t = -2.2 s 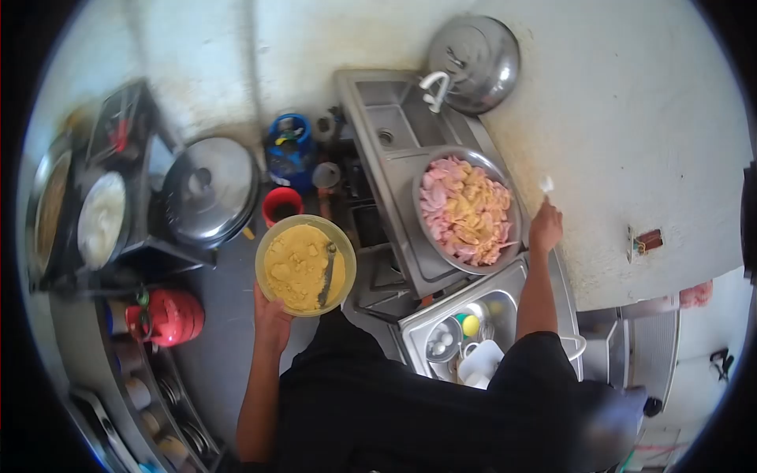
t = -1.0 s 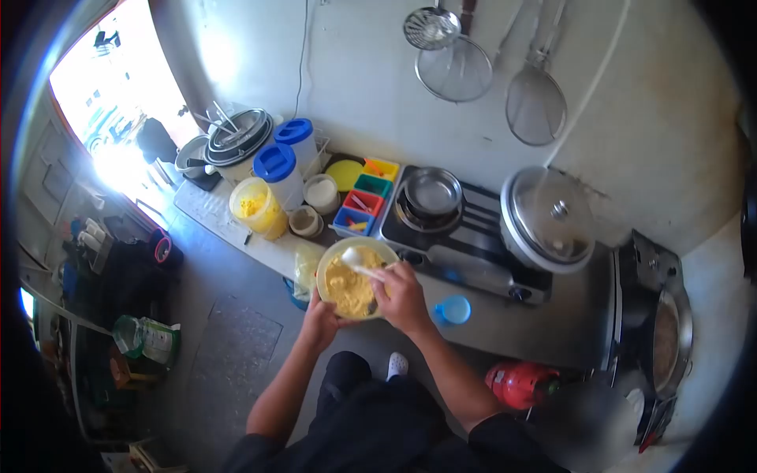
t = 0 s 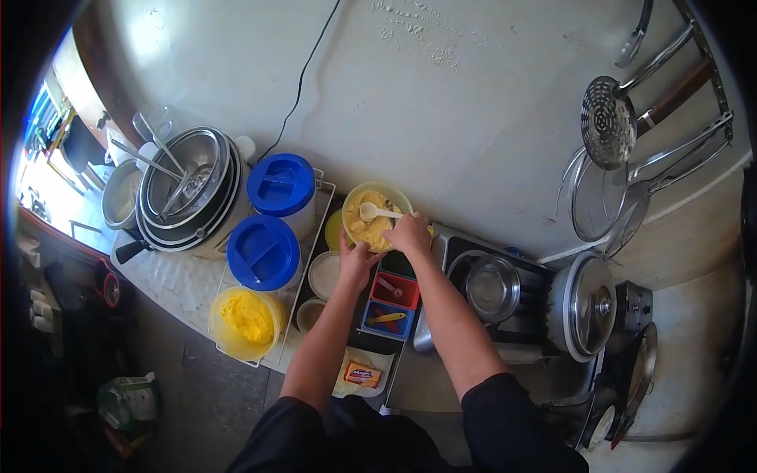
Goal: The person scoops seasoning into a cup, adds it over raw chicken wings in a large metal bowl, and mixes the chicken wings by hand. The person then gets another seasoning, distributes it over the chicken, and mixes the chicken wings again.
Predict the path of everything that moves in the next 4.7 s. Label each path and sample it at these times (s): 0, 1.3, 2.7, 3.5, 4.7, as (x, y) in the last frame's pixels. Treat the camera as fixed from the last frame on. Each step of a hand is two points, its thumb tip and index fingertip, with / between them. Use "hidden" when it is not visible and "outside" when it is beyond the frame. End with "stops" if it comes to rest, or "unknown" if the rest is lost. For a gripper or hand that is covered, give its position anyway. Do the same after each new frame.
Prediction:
round tub of yellow seasoning: (376, 216) (358, 224) hidden hidden hidden
white plastic scoop: (375, 212) (361, 219) hidden hidden hidden
small translucent cup of brown seasoning: (311, 316) (311, 316) (484, 428) outside hidden
left hand: (367, 245)/(347, 225) (343, 237)/(342, 224) (473, 443)/(471, 441) outside outside
right hand: (394, 231)/(403, 227) (390, 250)/(393, 260) outside outside unknown

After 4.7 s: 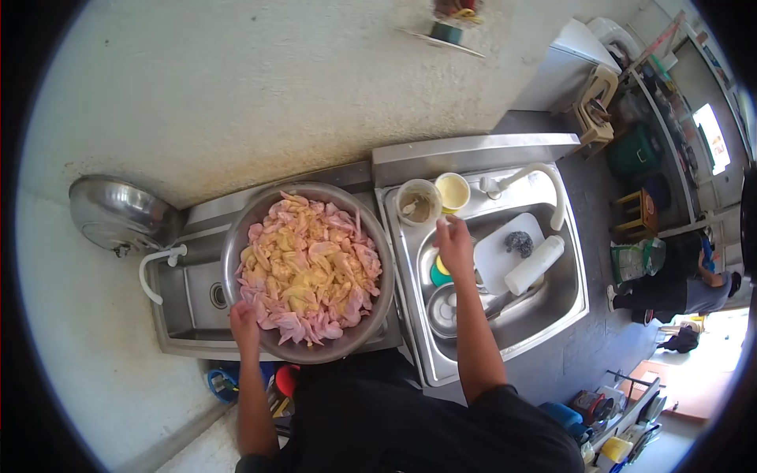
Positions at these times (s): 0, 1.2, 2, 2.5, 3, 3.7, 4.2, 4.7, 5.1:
large metal bowl: (309, 272) (294, 279) stops
pile of raw chicken wings: (309, 270) (303, 281) (292, 279) (289, 283) (288, 283) (282, 275) (296, 279) (269, 276) (298, 283)
left hand: (249, 306)/(245, 301) (240, 261)/(257, 262) (291, 331)/(267, 300) (249, 303)/(254, 301) (258, 293)/(263, 283) (290, 345)/(279, 318) (266, 288)/(276, 287) (252, 301)/(249, 275) (248, 267)/(246, 263)
right hand: (437, 224)/(447, 218) (308, 232)/(307, 251) (282, 311)/(275, 285) (263, 222)/(282, 219) (277, 273)/(289, 266) (307, 299)/(304, 281) (295, 266)/(301, 262) (265, 272)/(252, 245) (269, 227)/(290, 234)

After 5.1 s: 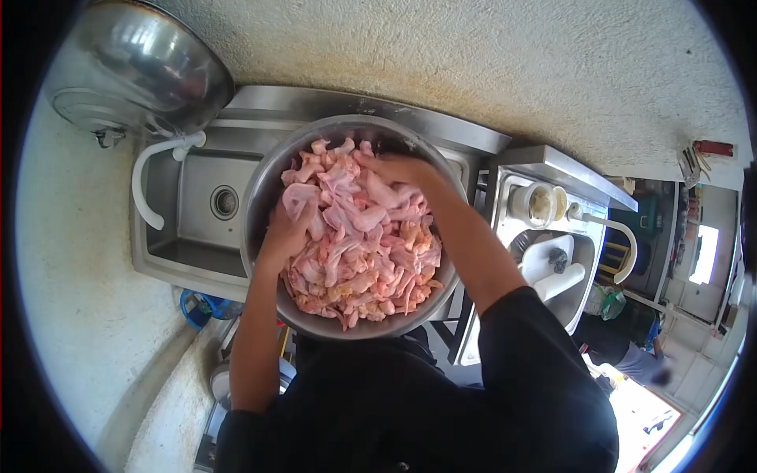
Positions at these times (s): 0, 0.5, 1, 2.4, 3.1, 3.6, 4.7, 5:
left hand: (310, 206)/(297, 192) (340, 285)/(339, 226) (359, 320)/(371, 296) (362, 326)/(368, 302) (298, 227)/(317, 230) (336, 279)/(315, 231) (301, 214)/(287, 181) (299, 170)/(314, 174)
right hand: (356, 158)/(366, 170) (370, 285)/(381, 245) (370, 235)/(363, 216) (376, 241)/(357, 212) (377, 217)/(367, 190) (413, 275)/(415, 238) (371, 176)/(365, 142) (358, 149)/(364, 160)

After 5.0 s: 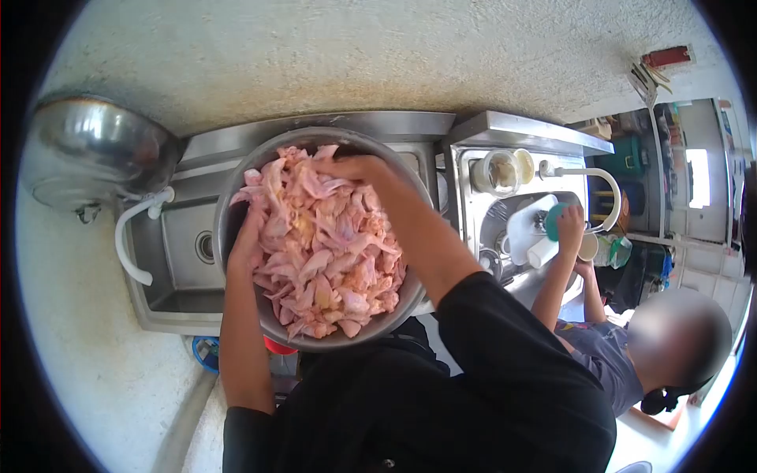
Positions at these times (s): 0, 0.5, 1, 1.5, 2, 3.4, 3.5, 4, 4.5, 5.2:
small translucent cup of brown seasoning: (497, 173) (497, 173) (497, 173) (498, 172) (417, 167) (410, 166) stops
large metal bowl: (323, 238) (323, 238) (323, 238) (325, 243) (291, 271) (281, 264) stops
pile of raw chicken wings: (324, 241) (338, 259) (326, 243) (329, 249) (329, 249) (267, 289) (275, 288) (259, 284) (275, 268) (266, 280)
left hand: (255, 200)/(274, 200) (316, 301)/(309, 266) (325, 333)/(326, 299) (271, 277)/(250, 258) (234, 297)/(213, 278) (283, 360)/(253, 322) (289, 363)/(255, 324) (244, 330)/(213, 304) (246, 290)/(260, 286) (219, 268)/(203, 241)
right hand: (304, 166)/(318, 175) (351, 291)/(330, 250) (357, 269)/(330, 247) (504, 186)/(492, 195) (432, 180)/(433, 183) (299, 335)/(267, 319) (303, 327)/(274, 317) (307, 271)/(304, 239) (294, 248)/(298, 249) (253, 206)/(263, 184)

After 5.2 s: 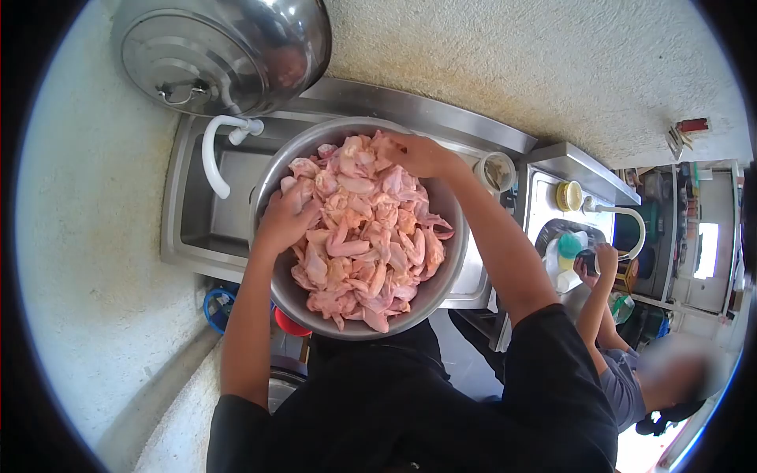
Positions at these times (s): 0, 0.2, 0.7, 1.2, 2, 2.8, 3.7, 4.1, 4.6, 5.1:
left hand: (317, 205)/(303, 176) (328, 173)/(321, 173) (350, 263)/(331, 213) (345, 312)/(344, 284) (301, 209)/(313, 197) (306, 253)/(311, 248) (343, 302)/(339, 277) (310, 264)/(294, 233) (291, 174)/(310, 185) (361, 314)/(340, 277)
right hand: (381, 155)/(385, 143) (367, 147)/(379, 166) (370, 266)/(361, 228) (372, 256)/(368, 246) (360, 206)/(355, 197) (341, 167)/(352, 169) (366, 297)/(356, 267) (385, 213)/(381, 191) (325, 161)/(334, 163) (356, 308)/(346, 272)

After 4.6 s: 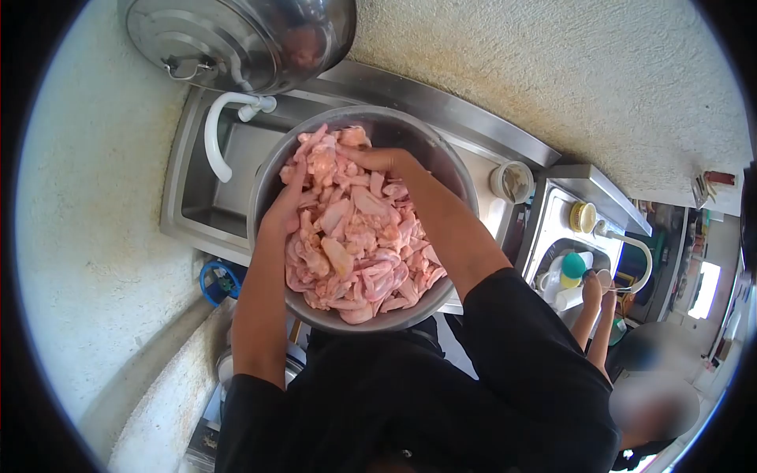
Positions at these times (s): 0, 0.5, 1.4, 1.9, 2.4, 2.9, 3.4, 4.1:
left hand: (300, 161)/(319, 172) (356, 315)/(339, 276) (322, 232)/(289, 207) (325, 228)/(335, 210) (333, 305)/(332, 273) (310, 200)/(296, 176) (331, 147)/(336, 154) (358, 318)/(364, 288)
right hand: (337, 152)/(346, 152) (352, 309)/(346, 272) (412, 186)/(432, 168) (374, 210)/(375, 172) (361, 295)/(347, 255) (398, 139)/(393, 138) (335, 172)/(347, 143) (365, 277)/(353, 242)

